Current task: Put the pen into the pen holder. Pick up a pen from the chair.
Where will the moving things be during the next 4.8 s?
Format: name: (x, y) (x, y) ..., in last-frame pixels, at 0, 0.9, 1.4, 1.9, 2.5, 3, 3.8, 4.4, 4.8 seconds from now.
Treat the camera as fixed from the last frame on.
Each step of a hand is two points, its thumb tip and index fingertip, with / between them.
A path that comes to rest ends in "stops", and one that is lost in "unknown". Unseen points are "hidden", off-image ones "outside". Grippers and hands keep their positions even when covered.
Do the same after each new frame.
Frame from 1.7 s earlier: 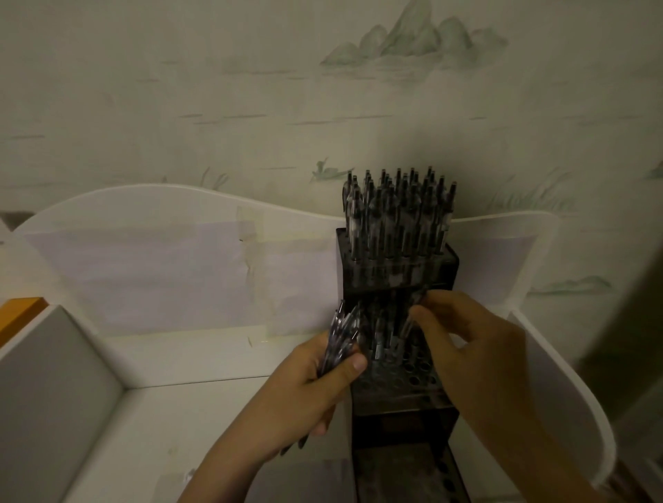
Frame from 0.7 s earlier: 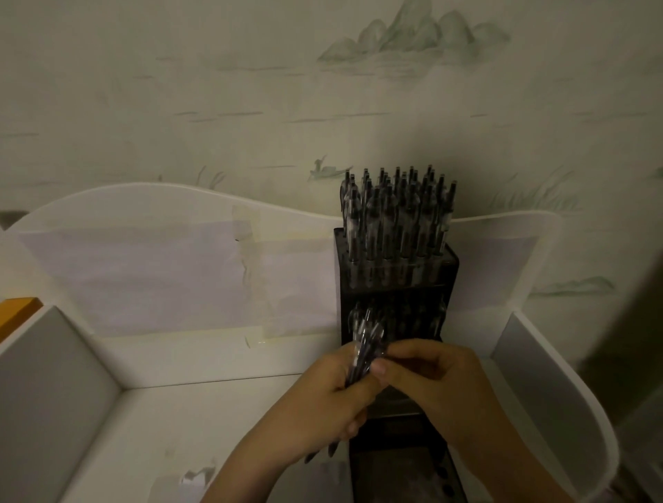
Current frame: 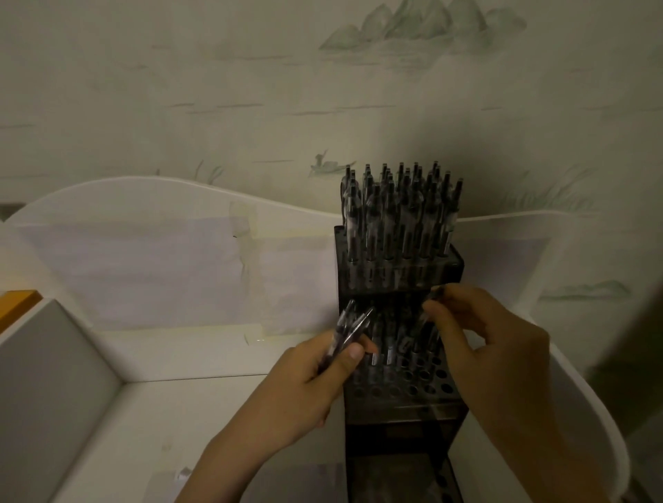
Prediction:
bunch of black gel pens: (343, 340) (346, 346) (366, 351) (364, 359) hidden hidden hidden hidden hidden
black gel pen: (420, 325) (406, 350) hidden hidden hidden hidden hidden hidden hidden
black gel pen: hidden hidden (430, 319) (432, 335) hidden hidden hidden hidden hidden
black gel pen: hidden hidden hidden hidden (390, 355) (482, 309) (446, 348) hidden hidden
left hand: (358, 343)/(375, 349) (363, 356)/(375, 365) (390, 358)/(406, 372) (380, 361)/(382, 380) (389, 369)/(412, 382) (387, 369)/(387, 324) (384, 406)/(370, 335) (308, 431)/(286, 358) outside
right hand: (434, 306)/(437, 288) (401, 333)/(412, 315) (463, 302)/(457, 291) (439, 315)/(442, 301) (416, 356)/(424, 334) (496, 300)/(497, 286) (450, 326)/(449, 322) (365, 420)/(359, 346) outside

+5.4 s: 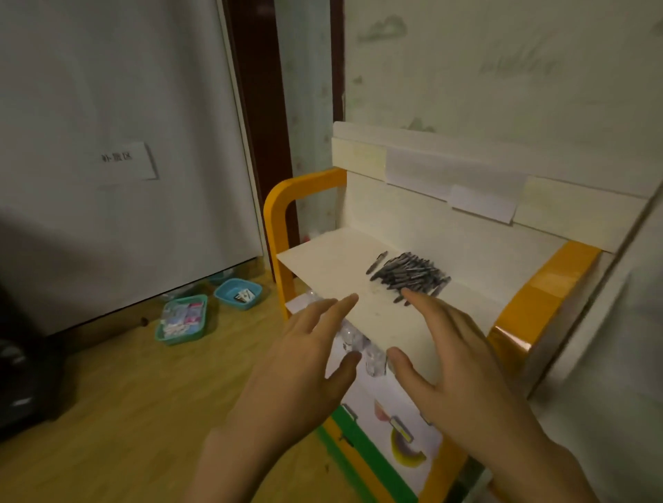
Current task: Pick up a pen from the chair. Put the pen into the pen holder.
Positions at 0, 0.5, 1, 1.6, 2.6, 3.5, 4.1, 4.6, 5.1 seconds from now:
bunch of black gel pens: hidden hidden hidden (403, 255) (400, 244) (415, 204) outside hidden hidden
left hand: (366, 350)/(359, 281) (360, 241)/(360, 201) (399, 239)/(403, 222) (413, 263)/(402, 256) (404, 250)/(402, 242) (431, 210)/(427, 206) outside unknown
right hand: (391, 350)/(405, 284) (375, 252)/(391, 224) (407, 244)/(426, 231) (414, 247)/(434, 239) (411, 239)/(428, 232) (431, 214)/(457, 193) outside unknown

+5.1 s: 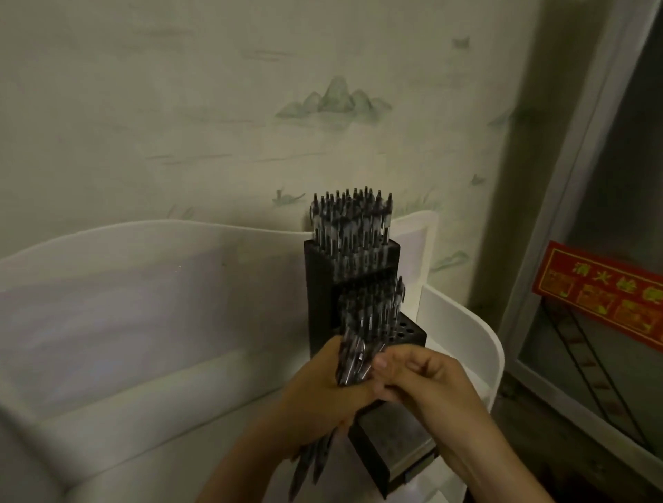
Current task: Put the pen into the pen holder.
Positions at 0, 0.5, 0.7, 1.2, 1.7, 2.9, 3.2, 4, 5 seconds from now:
bunch of black gel pens: (350, 368) (311, 339) (308, 341) (312, 373) (326, 373) (320, 351) (334, 345) (335, 341) (353, 348)
black gel pen: hidden (377, 287) (367, 301) (354, 319) hidden hidden hidden hidden hidden
left hand: (385, 374)/(373, 347) (346, 335)/(330, 327) (337, 333)/(326, 327) (324, 352)/(326, 329) (343, 347)/(342, 318) (339, 339)/(339, 310) (356, 334)/(356, 308) (351, 323)/(351, 321) (362, 327)/(372, 327)
right hand: (381, 356)/(371, 356) (382, 274)/(387, 267) (368, 289)/(373, 281) (355, 317)/(360, 306) (338, 330)/(344, 334) (367, 314)/(372, 298) (359, 317)/(356, 322) (390, 282)/(387, 278) (367, 322)/(368, 310)

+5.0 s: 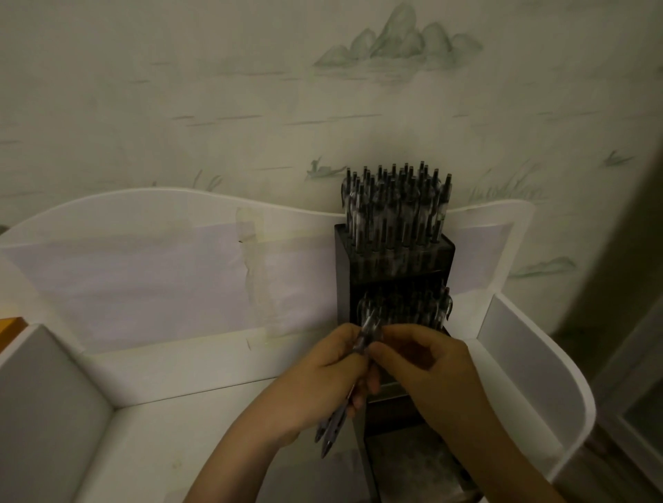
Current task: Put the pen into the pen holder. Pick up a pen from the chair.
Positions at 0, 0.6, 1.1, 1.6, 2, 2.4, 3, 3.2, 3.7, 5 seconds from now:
black gel pen: hidden (433, 309) (415, 332) hidden hidden hidden hidden hidden hidden hidden
black gel pen: hidden (351, 339) (355, 339) (389, 339) (447, 295) (447, 314) hidden hidden hidden hidden
left hand: (369, 349)/(385, 351) (361, 331)/(383, 333) (366, 332)/(388, 334) (395, 341)/(411, 352) (390, 343)/(398, 329) (383, 343)/(377, 314) (375, 361)/(370, 329) (317, 390)/(312, 345) outside outside
right hand: (377, 345)/(378, 332) (439, 290)/(443, 279) (416, 319)/(420, 307) (410, 334)/(412, 314) (480, 282)/(479, 277) (456, 299)/(454, 292) (438, 330)/(445, 293) (354, 379)/(345, 319) outside outside

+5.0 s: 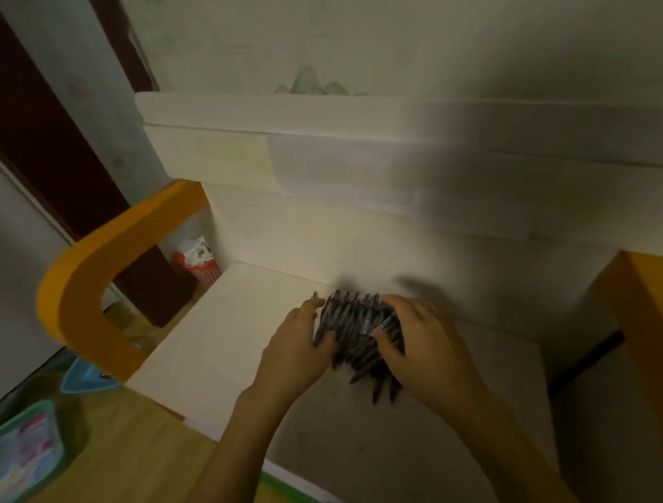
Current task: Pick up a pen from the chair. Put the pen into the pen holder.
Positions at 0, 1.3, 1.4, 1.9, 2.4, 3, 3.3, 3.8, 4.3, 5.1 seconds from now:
bunch of black gel pens: hidden (344, 310) (343, 309) (322, 284) (334, 261) hidden hidden hidden hidden hidden
left hand: (334, 327)/(322, 292) (351, 317)/(336, 312) (350, 315)/(337, 312) (330, 286)/(327, 289) (360, 262)/(357, 268) unknown
right hand: (375, 324)/(383, 290) (362, 309)/(372, 296) (365, 309)/(376, 297) (352, 295)/(366, 283) (387, 288)/(417, 253) unknown

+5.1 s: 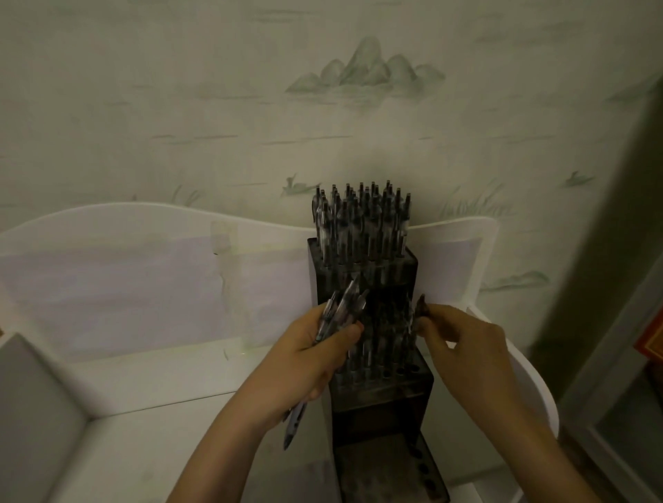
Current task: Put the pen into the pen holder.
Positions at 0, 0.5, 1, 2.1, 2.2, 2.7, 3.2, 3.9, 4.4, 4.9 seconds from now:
bunch of black gel pens: (334, 327) (332, 332) (285, 354) (288, 360) (290, 361) (276, 376) (286, 370) (316, 369) hidden hidden
black gel pen: hidden hidden (350, 318) (335, 359) hidden hidden hidden hidden hidden hidden
black gel pen: hidden hidden hidden hidden hidden (373, 321) (357, 347) hidden hidden hidden
black gel pen: hidden hidden hidden hidden hidden hidden hidden hidden (388, 331) (373, 356)
left hand: (355, 325)/(352, 332) (353, 336)/(352, 343) (310, 333)/(312, 355) (309, 349)/(319, 351) (313, 352)/(322, 350) (296, 362)/(312, 356) (296, 363)/(315, 345) (331, 368)/(341, 375) (325, 360)/(342, 362) (331, 355)/(349, 365)
right hand: (423, 322)/(412, 315) (379, 318)/(378, 309) (376, 292)/(373, 287) (330, 360)/(346, 346) (331, 352)/(349, 336) (390, 304)/(386, 300) (359, 338)/(358, 329) (333, 348)/(329, 342) (402, 299)/(393, 289) (369, 338)/(372, 323)

